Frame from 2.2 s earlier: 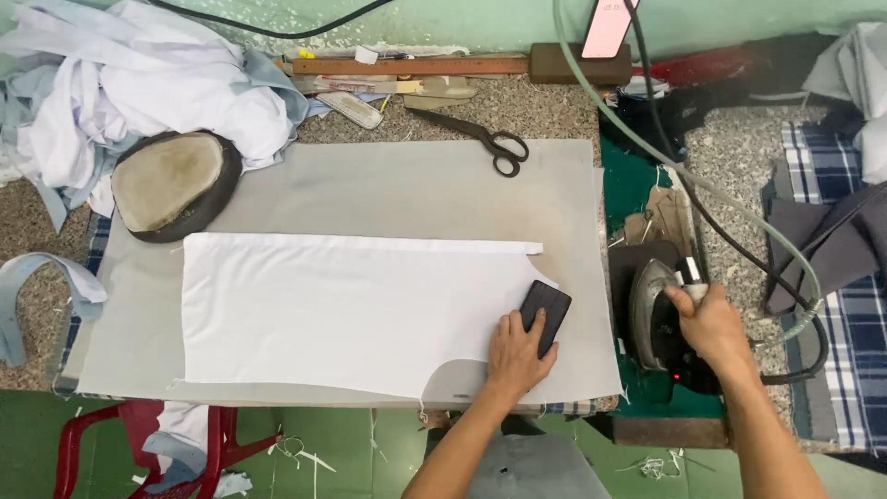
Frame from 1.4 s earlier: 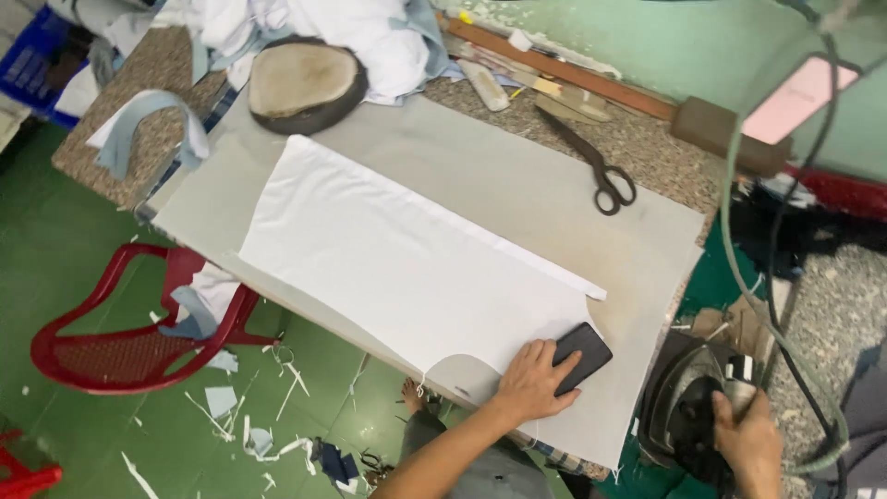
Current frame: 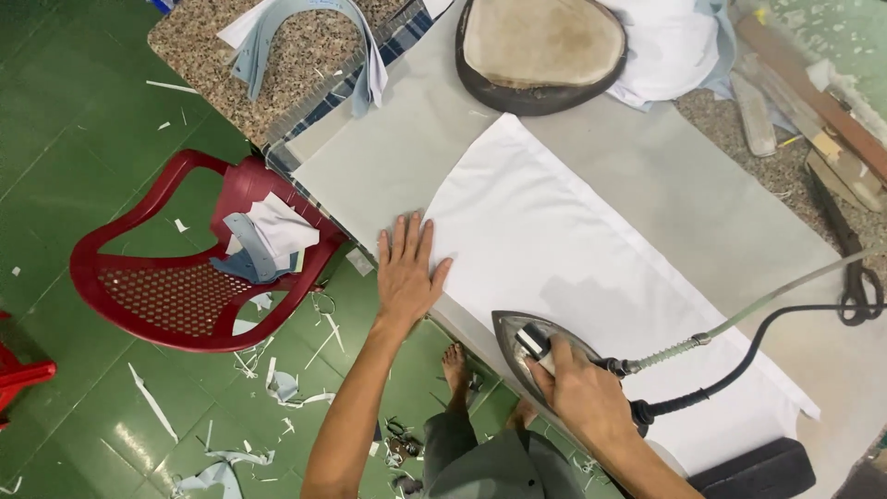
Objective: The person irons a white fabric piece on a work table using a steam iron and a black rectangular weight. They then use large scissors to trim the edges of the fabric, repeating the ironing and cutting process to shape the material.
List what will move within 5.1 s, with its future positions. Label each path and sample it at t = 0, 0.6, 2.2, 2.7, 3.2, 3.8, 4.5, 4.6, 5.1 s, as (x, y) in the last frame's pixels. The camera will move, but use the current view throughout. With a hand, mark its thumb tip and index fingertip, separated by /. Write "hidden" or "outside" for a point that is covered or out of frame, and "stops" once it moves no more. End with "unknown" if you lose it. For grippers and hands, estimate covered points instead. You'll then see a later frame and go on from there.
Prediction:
steam iron: (557, 371) (497, 323) (507, 368) (574, 444) (576, 432) (459, 310) (410, 279) (401, 274) (389, 256)
black rectangular weight: (755, 474) (755, 474) (755, 474) (747, 457) (741, 445) (547, 357) (531, 352) (525, 347) (528, 341)
left hand: (448, 258)/(429, 220) (402, 273)/(388, 247) (617, 454)/(606, 429) unknown
right hand: (529, 364)/(552, 342) (476, 319)/(504, 303) (468, 318)/(495, 307) (516, 377)/(540, 345) (542, 394)/(551, 342) (434, 278)/(463, 271) (394, 260)/(423, 245) (388, 257)/(417, 242) (366, 253)/(398, 236)

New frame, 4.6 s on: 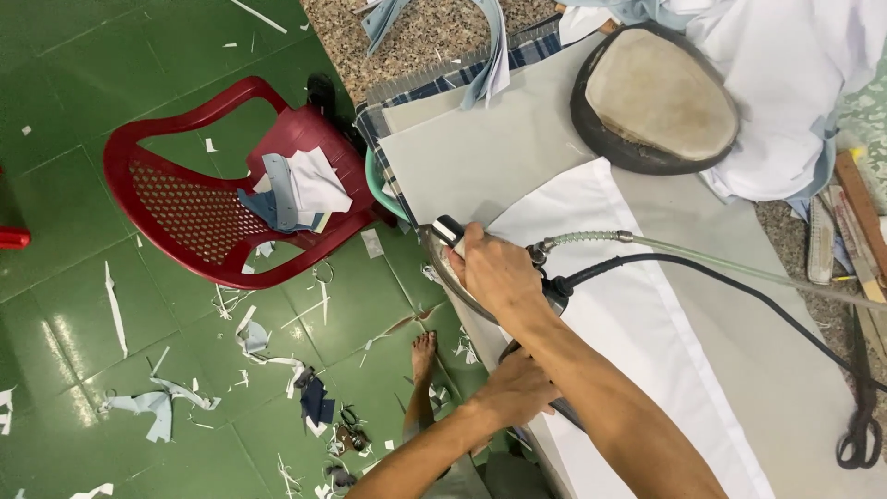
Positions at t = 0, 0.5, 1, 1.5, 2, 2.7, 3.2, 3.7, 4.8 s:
steam iron: (482, 273) (476, 256) (562, 214) (633, 411) outside outside outside stops
black rectangular weight: (543, 384) (541, 379) (504, 302) (559, 284) (625, 371) outside (698, 463) (669, 436) (511, 208)
large scissors: (862, 398) (862, 398) (862, 398) (862, 398) (862, 398) (862, 398) (862, 398) (868, 403) (490, 388)
left hand: (558, 385)/(562, 402) (554, 411)/(541, 400) (523, 330)/(542, 303) (555, 309)/(571, 279) (619, 396)/(651, 374) outside (692, 493)/(727, 477) (686, 482)/(705, 450) (500, 233)/(533, 207)
right hand: (447, 250)/(480, 246) (428, 238)/(464, 233) (504, 230)/(532, 201) (609, 382)/(631, 389) outside outside outside (830, 442)/(867, 421) (461, 431)/(457, 444)

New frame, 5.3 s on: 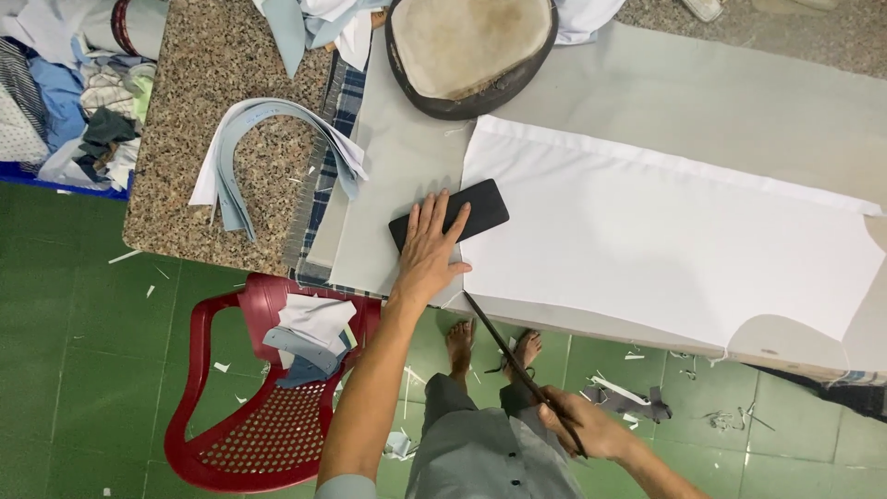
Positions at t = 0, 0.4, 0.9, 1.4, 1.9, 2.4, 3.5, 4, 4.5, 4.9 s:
black rectangular weight: (452, 218) (450, 217) (503, 230) (721, 266) (735, 264) (732, 264) (731, 258) (739, 260) stops
large scissors: (524, 374) (525, 371) (715, 443) (690, 442) (667, 401) (673, 391) (846, 441) (831, 422) (842, 417) (862, 434)
left hand: (467, 267)/(467, 205) (467, 267)/(466, 203) (502, 261)/(506, 220) (705, 289)/(732, 266) (720, 283)/(754, 266) (714, 282)/(752, 264) (718, 286)/(747, 260) (730, 288)/(756, 261) stops
right hand: (537, 411)/(541, 423) (532, 413)/(550, 422) (689, 482)/(672, 476) (667, 470)/(631, 449) (656, 417)/(607, 398) (665, 403)/(614, 385) (828, 468)/(771, 457) (820, 454)/(771, 442) (822, 444)/(782, 447) (847, 456)/(786, 442)

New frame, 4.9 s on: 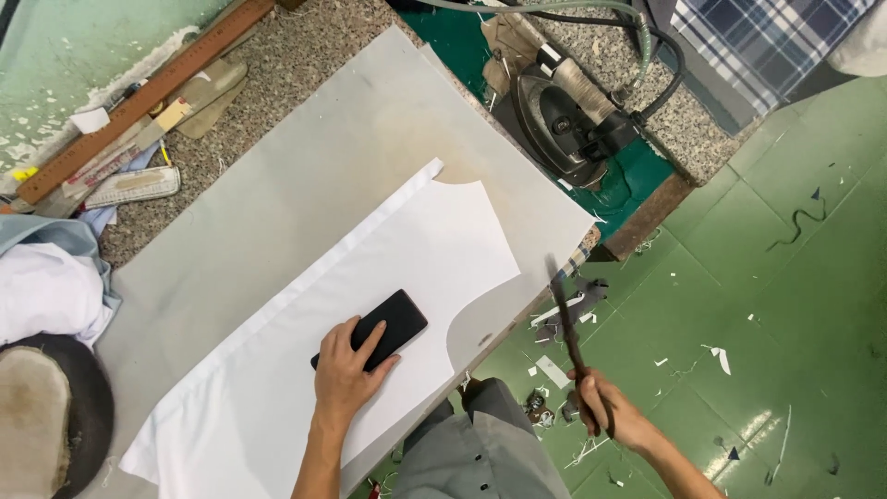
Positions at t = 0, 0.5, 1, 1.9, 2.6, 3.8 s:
black rectangular weight: (376, 333) (289, 277) (209, 220) stops
large scissors: (577, 352) (588, 337) (581, 295) (542, 409) (513, 418) (495, 421)
white fabric piece: (333, 353) (333, 353) (333, 353) (285, 410) (292, 393) (292, 393)
left hand: (398, 352)/(381, 324) (312, 294)/(287, 265) (281, 287)/(243, 274) (414, 381)/(383, 341) (453, 351)/(451, 346) (458, 357)/(457, 351)
right hand: (583, 380)/(563, 385) (591, 380)/(579, 367) (592, 329)/(587, 330) (555, 461)/(548, 440) (529, 465)/(517, 457) (498, 459)/(490, 452)

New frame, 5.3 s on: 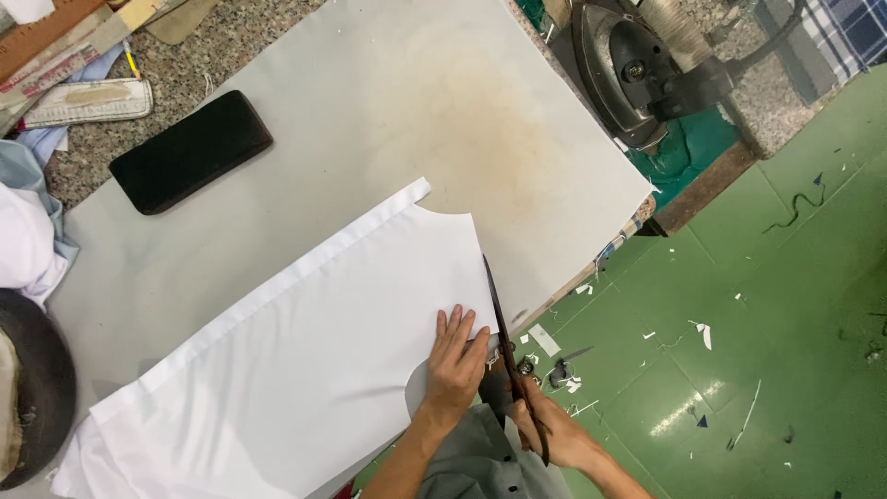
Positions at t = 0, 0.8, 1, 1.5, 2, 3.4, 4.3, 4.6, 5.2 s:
large scissors: (511, 358) (502, 333) (503, 330) (486, 199) (336, 85) (326, 69) stops
white fabric piece: (291, 360) (291, 360) (291, 360) (291, 360) (291, 360) (310, 385) (360, 357) stops
left hand: (487, 337)/(487, 330) (486, 339)/(485, 330) (487, 336)/(485, 329) (493, 335)/(485, 330) (378, 445)/(358, 445) outside (247, 483)/(191, 484) (260, 447)/(201, 461) (241, 191)/(185, 152)
right hand: (512, 400)/(499, 394) (501, 373)/(491, 374) (505, 370)/(495, 368) (497, 242)/(514, 213) (397, 123)/(368, 98) (475, 357)/(458, 317) (455, 290)/(442, 254) (390, 161)/(376, 117) (492, 316)/(481, 288)

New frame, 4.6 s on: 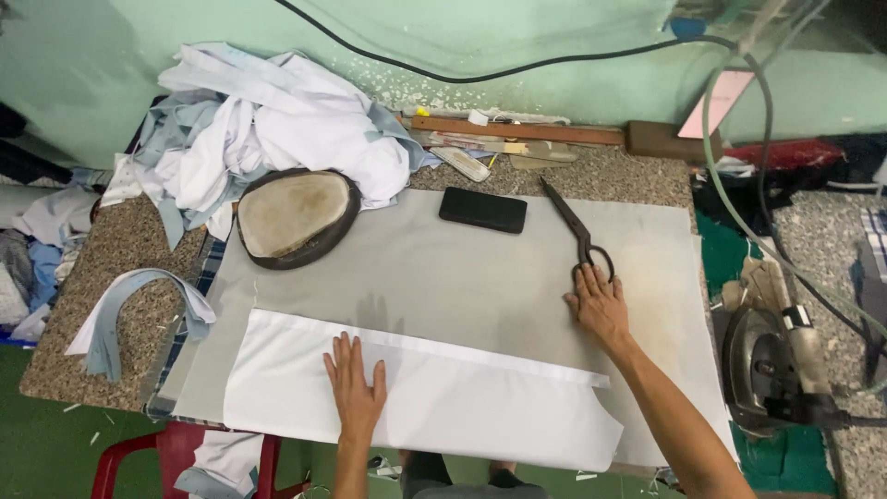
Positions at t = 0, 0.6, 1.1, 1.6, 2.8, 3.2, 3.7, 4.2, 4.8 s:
steam iron: (773, 371) (773, 371) (773, 371) (773, 371) (458, 350) (400, 350) (483, 362) stops
black rectangular weight: (482, 211) (489, 217) (460, 236) (383, 385) (301, 343) stops
left hand: (379, 363)/(356, 338) (487, 243)/(484, 209) (460, 258)/(461, 227) (398, 410)/(374, 380) (417, 397)/(421, 431) (553, 399)/(532, 368) (638, 410)/(584, 387) (638, 406)/(592, 391) (643, 404)/(591, 386)
right hand: (567, 293)/(577, 268) (560, 435)/(571, 406) (671, 465)/(698, 457) (773, 399)/(822, 383) (420, 361)/(430, 333) (356, 366)/(375, 345) (446, 373)/(460, 354) (457, 374)/(471, 357) (455, 379)/(466, 359)

